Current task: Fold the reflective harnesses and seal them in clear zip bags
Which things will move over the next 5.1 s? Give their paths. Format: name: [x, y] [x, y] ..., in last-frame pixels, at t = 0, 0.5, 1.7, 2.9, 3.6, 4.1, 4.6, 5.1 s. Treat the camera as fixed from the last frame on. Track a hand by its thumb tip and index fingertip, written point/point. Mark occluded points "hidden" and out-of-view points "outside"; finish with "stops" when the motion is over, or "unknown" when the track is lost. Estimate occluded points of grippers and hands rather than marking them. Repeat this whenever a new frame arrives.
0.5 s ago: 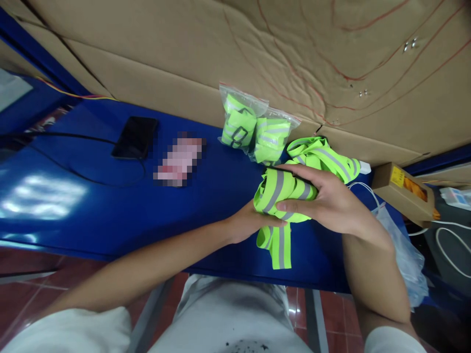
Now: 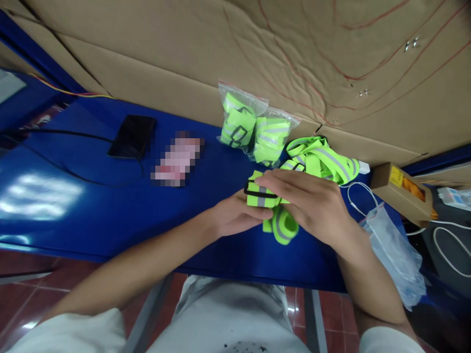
neon green reflective harness: [272, 204] [266, 174] [253, 183] [262, 205] [257, 193] [249, 184] [256, 184] [267, 212]
clear zip bag: [394, 253] [394, 253] [387, 246] [299, 176] [298, 177] [290, 174] [300, 188] [294, 241]
left hand: [277, 218]/[283, 197] [271, 187]/[267, 153] [264, 196]/[259, 177] [269, 220]/[270, 202] [267, 206]/[266, 187] [263, 191]/[255, 177] [268, 198]/[254, 176] [269, 230]/[271, 198]
right hand: [280, 197]/[254, 183] [287, 175]/[276, 157] [367, 221]/[374, 221] [283, 198]/[275, 192] [283, 198]/[280, 197] [274, 203]/[272, 196] [266, 206]/[265, 195] [263, 227]/[265, 195]

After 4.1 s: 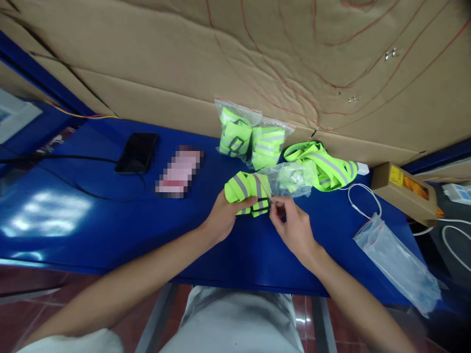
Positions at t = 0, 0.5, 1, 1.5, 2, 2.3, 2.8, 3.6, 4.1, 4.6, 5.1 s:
neon green reflective harness: [247, 192] [255, 191] [267, 218] [265, 225] [271, 218] [271, 223] [271, 228] [275, 235] [278, 234] [272, 237] [246, 244]
clear zip bag: [286, 180] [296, 194] [294, 246] [293, 240] [291, 233] [290, 237] [289, 244] [284, 244] [282, 241] [276, 236] [242, 251]
left hand: [261, 199]/[253, 184] [266, 205]/[253, 184] [269, 237]/[270, 204] [267, 238]/[271, 214] [263, 227]/[274, 217] [268, 233]/[277, 221] [264, 210]/[274, 201] [274, 230]/[276, 218] [272, 225]/[272, 221] [262, 210]/[263, 209] [264, 208]/[269, 206]
right hand: [273, 209]/[271, 203] [265, 213]/[264, 202] [264, 234]/[264, 202] [273, 223]/[265, 199] [268, 234]/[266, 195] [266, 229]/[263, 199] [269, 209]/[265, 195] [270, 204]/[265, 198] [278, 202]/[274, 194] [278, 212]/[272, 203] [270, 243]/[280, 241]

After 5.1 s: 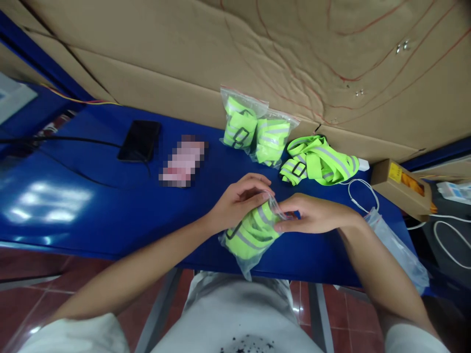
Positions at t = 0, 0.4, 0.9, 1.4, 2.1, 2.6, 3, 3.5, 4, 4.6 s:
neon green reflective harness: [252, 231] [244, 237] [255, 223] [257, 222] [256, 212] [255, 215] [251, 219] [253, 222] [255, 227] [256, 232]
clear zip bag: [252, 234] [247, 236] [256, 223] [257, 221] [256, 211] [255, 214] [251, 216] [253, 219] [255, 224] [256, 230]
left hand: [270, 197]/[275, 196] [272, 200]/[270, 193] [261, 182]/[263, 178] [267, 189]/[258, 192] [255, 174]/[257, 181] [257, 175]/[257, 183] [265, 189]/[260, 186] [265, 193]/[261, 187] [269, 198]/[268, 189] [272, 204]/[271, 192]
right hand: [275, 231]/[284, 230] [285, 207]/[280, 206] [286, 211]/[284, 211] [286, 205]/[290, 212] [290, 192]/[289, 199] [286, 191]/[288, 197] [283, 196]/[283, 198] [282, 198]/[283, 202] [280, 200]/[282, 203] [276, 202]/[277, 205]

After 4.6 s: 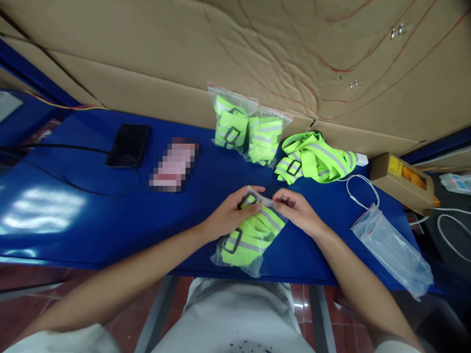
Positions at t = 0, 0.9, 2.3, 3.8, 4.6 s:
neon green reflective harness: [250, 235] [251, 226] [255, 237] [252, 253] [250, 258]
clear zip bag: [250, 233] [250, 228] [255, 236] [252, 253] [249, 258]
left hand: [266, 206]/[265, 192] [216, 157]/[200, 138] [260, 194]/[262, 200] [265, 210]/[261, 212] [264, 217]/[261, 216]
right hand: [270, 203]/[272, 206] [270, 199]/[267, 200] [271, 207]/[277, 211] [267, 215]/[270, 216] [264, 219]/[267, 220]

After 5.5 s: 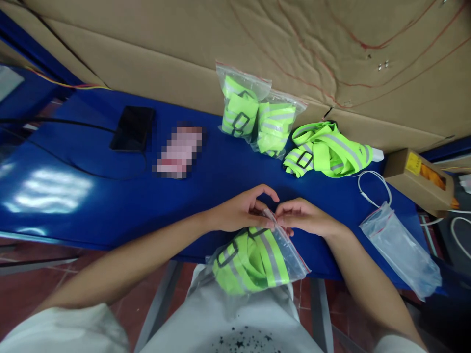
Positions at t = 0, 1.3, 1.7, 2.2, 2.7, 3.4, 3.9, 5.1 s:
neon green reflective harness: [252, 262] [249, 245] [252, 238] [246, 244] [247, 237] [275, 217] [253, 169] [251, 184]
clear zip bag: [258, 259] [253, 241] [255, 234] [248, 239] [248, 235] [275, 215] [255, 168] [253, 186]
loose bunch of neon green reflective harness straps: [327, 150] [327, 150] [327, 150] [327, 150] [327, 150] [327, 150] [327, 150] [316, 139]
left hand: [277, 227]/[278, 203] [265, 211]/[270, 213] [274, 211]/[271, 195] [272, 211]/[271, 210] [269, 200]/[266, 203] [275, 215]/[274, 184] [249, 166]/[232, 137] [402, 132]/[368, 111]
right hand: [275, 223]/[275, 228] [270, 214]/[272, 216] [276, 201]/[277, 209] [282, 199]/[280, 201] [271, 210]/[273, 212] [294, 193]/[292, 187] [371, 215]/[372, 203] [346, 154]/[353, 96]

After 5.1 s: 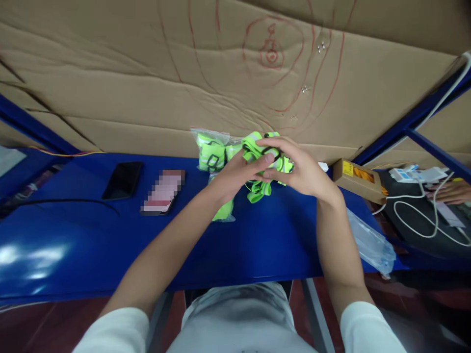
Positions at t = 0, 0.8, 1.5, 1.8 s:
loose bunch of neon green reflective harness straps: [265, 165] [276, 171] [269, 186] [268, 190]
left hand: [279, 157]/[277, 147] [244, 161]/[252, 140] [256, 171]/[257, 161] [254, 171]/[255, 164]
right hand: [264, 172]/[259, 144] [273, 163]/[276, 150] [266, 187]/[261, 155] [261, 179]/[252, 162]

